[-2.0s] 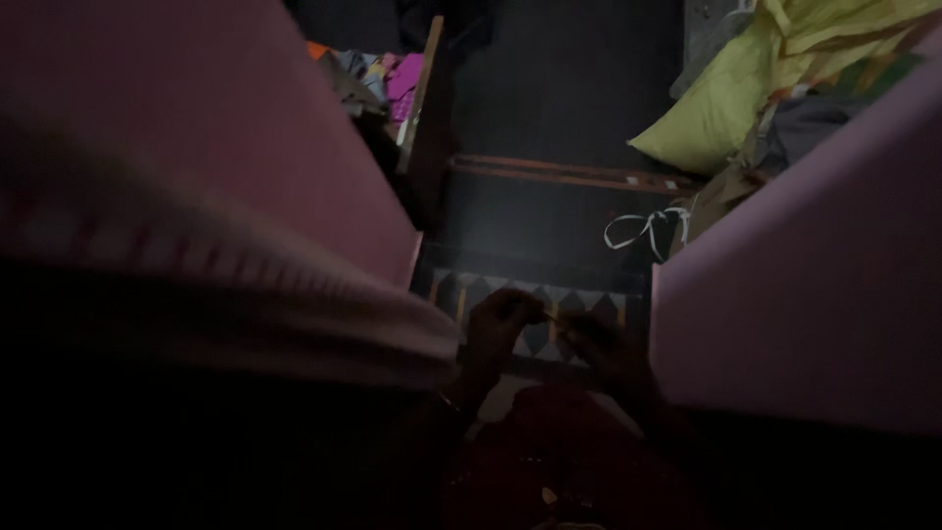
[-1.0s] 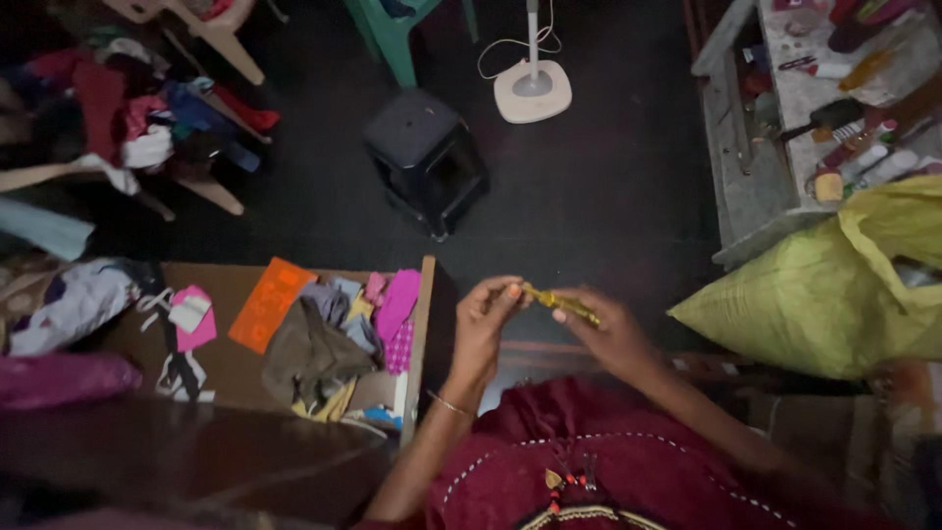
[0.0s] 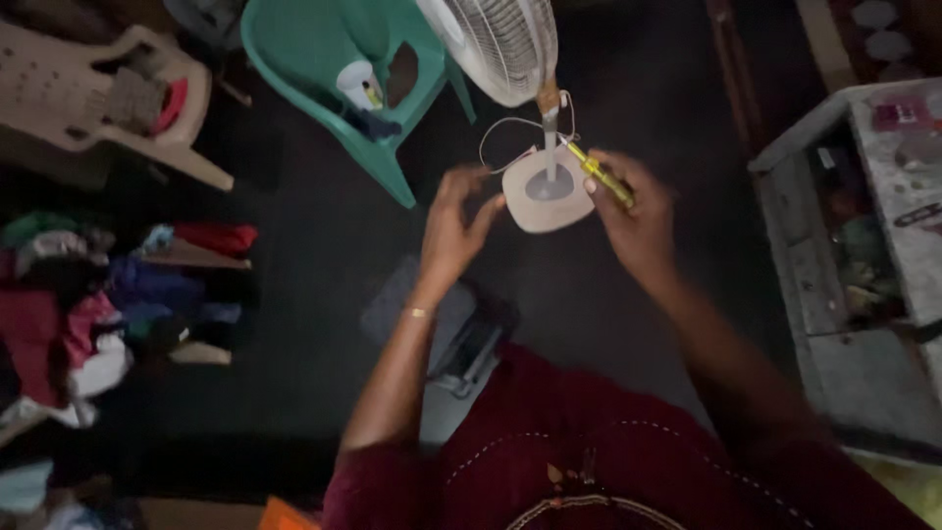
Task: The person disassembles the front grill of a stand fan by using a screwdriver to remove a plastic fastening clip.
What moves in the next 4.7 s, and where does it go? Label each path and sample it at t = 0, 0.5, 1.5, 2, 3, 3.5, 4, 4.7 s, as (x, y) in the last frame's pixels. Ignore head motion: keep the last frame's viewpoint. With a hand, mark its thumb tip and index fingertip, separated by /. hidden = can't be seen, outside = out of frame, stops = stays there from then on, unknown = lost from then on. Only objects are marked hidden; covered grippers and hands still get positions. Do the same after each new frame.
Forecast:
yellow screwdriver: (598, 171) (599, 109) (587, 23) outside outside outside outside outside
white stand fan: (518, 59) (543, 55) (560, 70) (566, 59) stops
left hand: (499, 206)/(482, 177) (552, 79)/outside (546, 42)/outside (557, 6)/outside (551, 3)/outside (552, 5)/outside outside outside
right hand: (590, 184)/(596, 157) (591, 119)/(599, 89) (580, 38)/outside outside outside outside outside (583, 15)/outside

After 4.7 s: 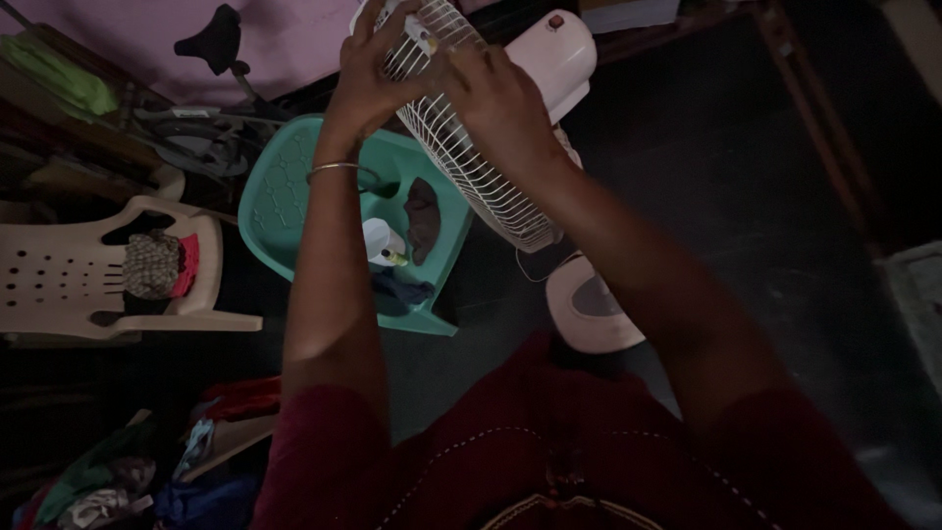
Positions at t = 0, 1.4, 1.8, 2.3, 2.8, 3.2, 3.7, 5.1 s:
yellow screwdriver: (434, 49) (438, 42) (443, 45) (448, 48) (453, 51) (457, 54) (462, 53) (476, 66)
left hand: (439, 88)/(414, 5) (443, 87)/(412, 3) (446, 87)/(416, 7) (454, 91)/(422, 10) (454, 88)/(421, 8) (458, 87)/(427, 5) (462, 90)/(430, 10) (472, 101)/(437, 28)
right hand: (466, 88)/(444, 53) (453, 80)/(452, 45) (462, 84)/(443, 47) (467, 83)/(460, 50) (465, 80)/(460, 49) (463, 71)/(456, 27) (466, 72)/(467, 33) (472, 77)/(479, 47)

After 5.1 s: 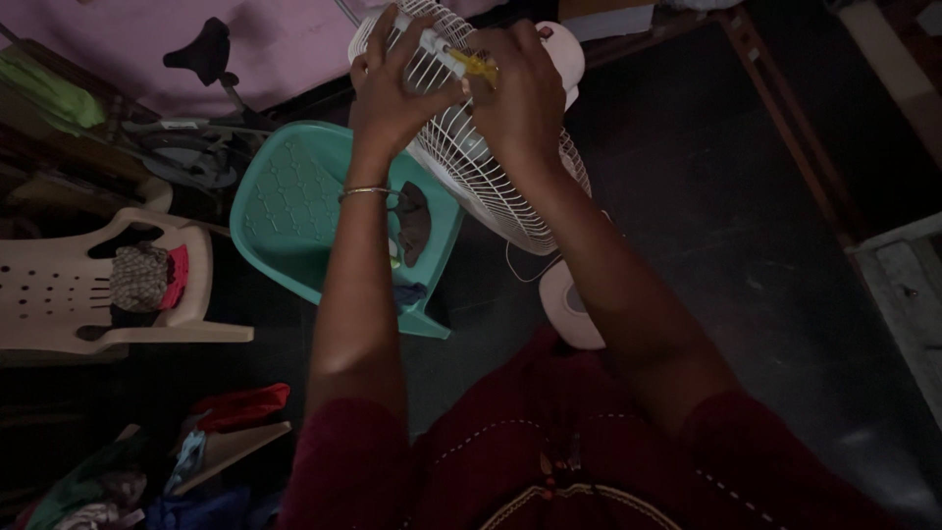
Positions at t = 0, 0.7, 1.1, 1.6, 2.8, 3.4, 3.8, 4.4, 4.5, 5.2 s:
yellow screwdriver: (473, 63) (468, 72) (470, 81) (465, 80) (478, 99) (486, 129) (506, 162) (520, 167) (517, 172) (496, 186)
white stand fan: (474, 132) (472, 133) (468, 135) (468, 139) (472, 148) (464, 151) (458, 161) (468, 159) (467, 162) (455, 166)
left hand: (467, 97)/(429, 23) (470, 107)/(432, 32) (468, 112)/(430, 35) (474, 116)/(432, 43) (480, 130)/(436, 59) (496, 167)/(449, 90) (509, 186)/(466, 112) (501, 175)/(482, 108) (480, 169)/(481, 112) (459, 169)/(481, 151)
right hand: (468, 75)/(476, 44) (469, 82)/(476, 72) (465, 91)/(475, 69) (474, 91)/(473, 74) (480, 107)/(485, 91) (485, 134)/(484, 119) (497, 173)/(503, 158) (522, 176)/(522, 162) (509, 181)/(511, 161) (503, 200)/(487, 173)

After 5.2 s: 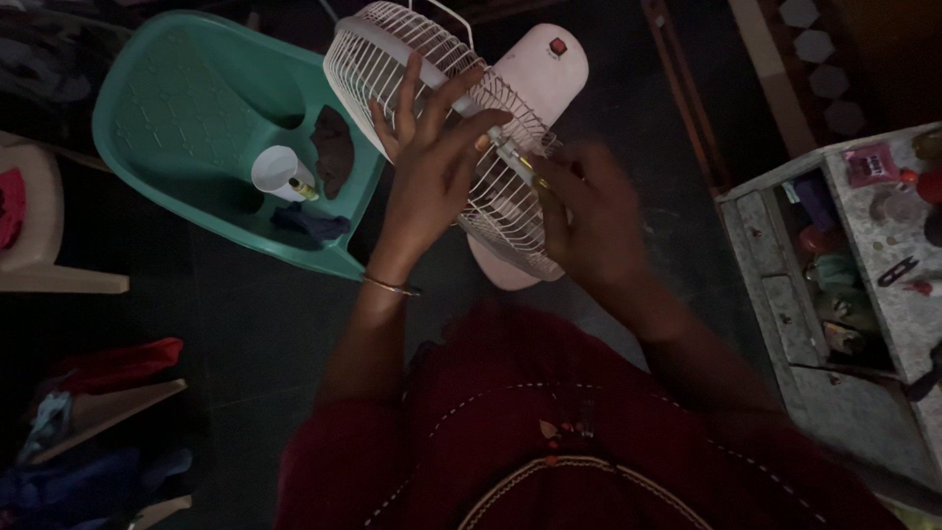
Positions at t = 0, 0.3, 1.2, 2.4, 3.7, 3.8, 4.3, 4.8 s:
yellow screwdriver: (536, 174) (524, 161) (546, 180) (556, 196) (510, 145) (507, 138) (487, 107) (486, 114)
white stand fan: (474, 140) (471, 139) (486, 142) (489, 144) (489, 143) (487, 140) (491, 133) (506, 132)
left hand: (477, 143)/(508, 127) (473, 140)/(493, 126) (506, 152)/(503, 147) (515, 167)/(507, 144) (430, 83)/(423, 69) (420, 72)/(415, 63) (406, 56)/(405, 50) (425, 64)/(427, 47)
right hand: (540, 188)/(528, 159) (534, 183)/(525, 154) (558, 194)/(546, 171) (562, 210)/(560, 189) (500, 154)/(514, 124) (495, 139)/(513, 111) (483, 129)/(499, 94) (480, 129)/(491, 102)

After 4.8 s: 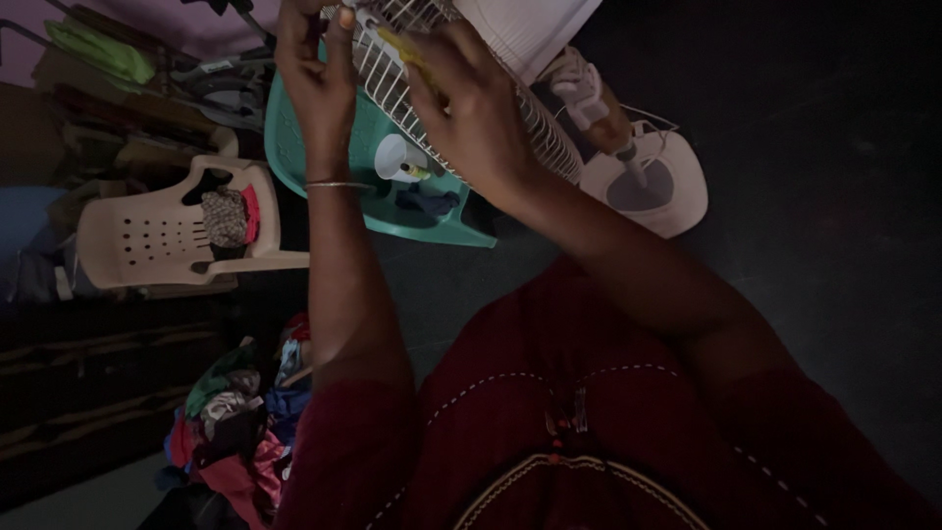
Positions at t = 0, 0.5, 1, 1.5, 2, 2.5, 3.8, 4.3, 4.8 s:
yellow screwdriver: (408, 53) (409, 53) (416, 53) (408, 54) (399, 56) (453, 89) (445, 88) (454, 103) (433, 95)
white stand fan: (464, 66) (460, 65) (463, 61) (461, 60) (459, 61) (444, 62) (408, 73) (403, 73) (392, 73)
left hand: (342, 22)/(344, 4) (349, 22)/(348, 11) (354, 24)/(353, 8) (351, 22)/(352, 8) (356, 29)/(355, 12) (387, 54)/(387, 38) (390, 62)/(383, 41) (393, 62)/(384, 48) (381, 64)/(375, 46)
right hand: (409, 71)/(408, 39) (417, 70)/(414, 35) (421, 68)/(417, 38) (413, 76)/(411, 36) (414, 97)/(414, 61) (460, 108)/(456, 74) (465, 106)/(441, 95) (451, 111)/(444, 86) (454, 116)/(436, 105)

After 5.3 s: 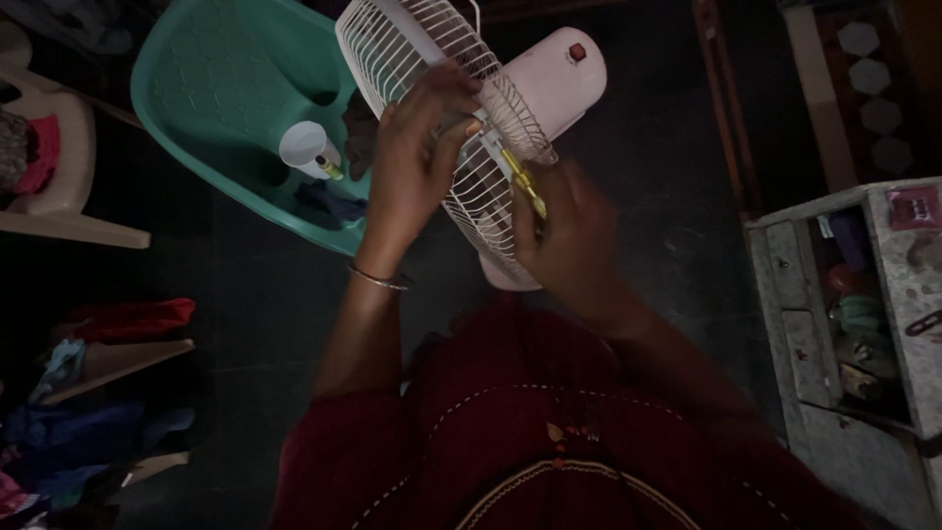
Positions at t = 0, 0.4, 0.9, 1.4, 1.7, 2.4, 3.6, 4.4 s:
yellow screwdriver: (524, 181) (518, 188) (519, 193) (518, 197) (507, 197) (499, 204) (496, 175) (523, 187)
white stand fan: (475, 127) (469, 133) (466, 140) (457, 143) (451, 146) (449, 151) (459, 151) (458, 144)
left hand: (474, 125)/(476, 105) (467, 149)/(484, 134) (456, 155)/(465, 151) (449, 158)/(457, 151) (436, 167)/(464, 146) (421, 160)/(431, 152) (476, 172)/(461, 124) (485, 167)/(466, 124)
right hand: (520, 187)/(525, 167) (514, 195)/(516, 173) (517, 203)/(517, 181) (515, 206)/(516, 181) (507, 208)/(508, 186) (497, 212)/(497, 186) (514, 200)/(499, 177) (513, 192)/(513, 173)

